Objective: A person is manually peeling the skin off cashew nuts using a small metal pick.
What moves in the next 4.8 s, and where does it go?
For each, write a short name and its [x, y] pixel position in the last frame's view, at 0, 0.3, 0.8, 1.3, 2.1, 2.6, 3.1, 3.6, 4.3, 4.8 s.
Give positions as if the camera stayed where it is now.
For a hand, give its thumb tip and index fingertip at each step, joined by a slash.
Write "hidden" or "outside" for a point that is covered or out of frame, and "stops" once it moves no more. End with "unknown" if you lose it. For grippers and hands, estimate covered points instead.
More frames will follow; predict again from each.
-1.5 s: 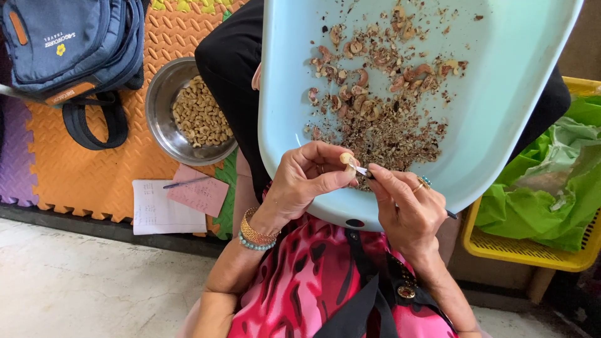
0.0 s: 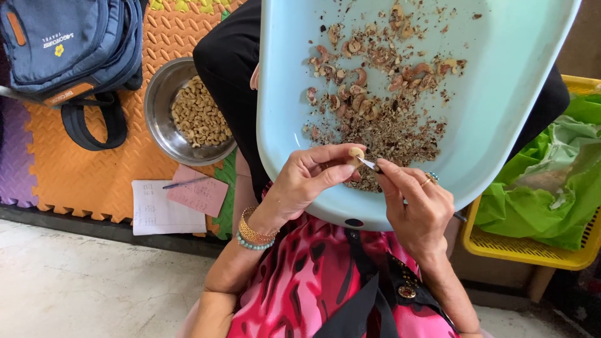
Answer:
small metal pick with black handle: [376, 168] [374, 170] [373, 171] [372, 172] [383, 167] [373, 173] [375, 174] [373, 173] [385, 163] [403, 161]
pale peeled cashew nut: [356, 156] [355, 152] [356, 155] [355, 157] [362, 166] [358, 159] [359, 157] [358, 159] [361, 176] [369, 174]
left hand: [353, 169]/[360, 147] [349, 163]/[355, 146] [353, 171]/[354, 152] [352, 173]/[353, 156] [358, 179]/[362, 163] [354, 175]/[357, 159] [353, 174]/[357, 157] [353, 175]/[355, 158] [355, 187]/[361, 170] [362, 184]/[365, 169]
right hand: [382, 171]/[378, 162] [380, 173]/[376, 165] [379, 176]/[377, 166] [379, 176]/[375, 166] [388, 172]/[386, 163] [380, 177]/[377, 169] [381, 176]/[377, 166] [380, 176]/[377, 168] [391, 165]/[387, 158] [405, 163]/[402, 155]

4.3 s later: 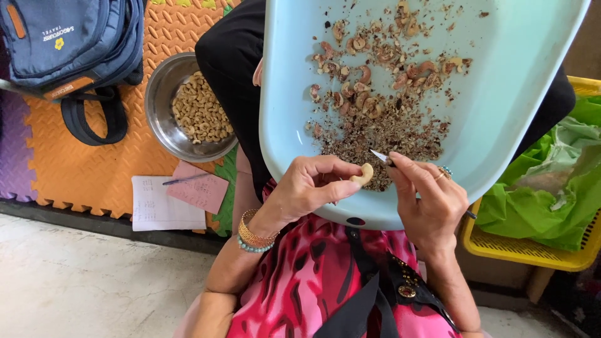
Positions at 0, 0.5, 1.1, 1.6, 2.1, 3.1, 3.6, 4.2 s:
small metal pick with black handle: [389, 161] [407, 160] [437, 155] [453, 151] [454, 152] [450, 151] [449, 147] [443, 146]
pale peeled cashew nut: [364, 175] [373, 173] [230, 117] hidden hidden hidden hidden hidden
cashew piece with brown skin: hidden hidden hidden hidden hidden [402, 59] [382, 66] [368, 72]
left hand: [359, 186]/[364, 168] [366, 182]/[370, 168] [229, 133]/[228, 124] [207, 93]/[207, 84] [355, 77]/[363, 74] [393, 64]/[406, 54] [376, 82]/[390, 73] [356, 102]/[365, 99]
right hand: [394, 164]/[391, 156] [410, 162]/[406, 154] [437, 162]/[441, 147] [450, 159]/[456, 141] [452, 161]/[455, 146] [450, 160]/[451, 143] [450, 155]/[449, 138] [444, 157]/[444, 138]

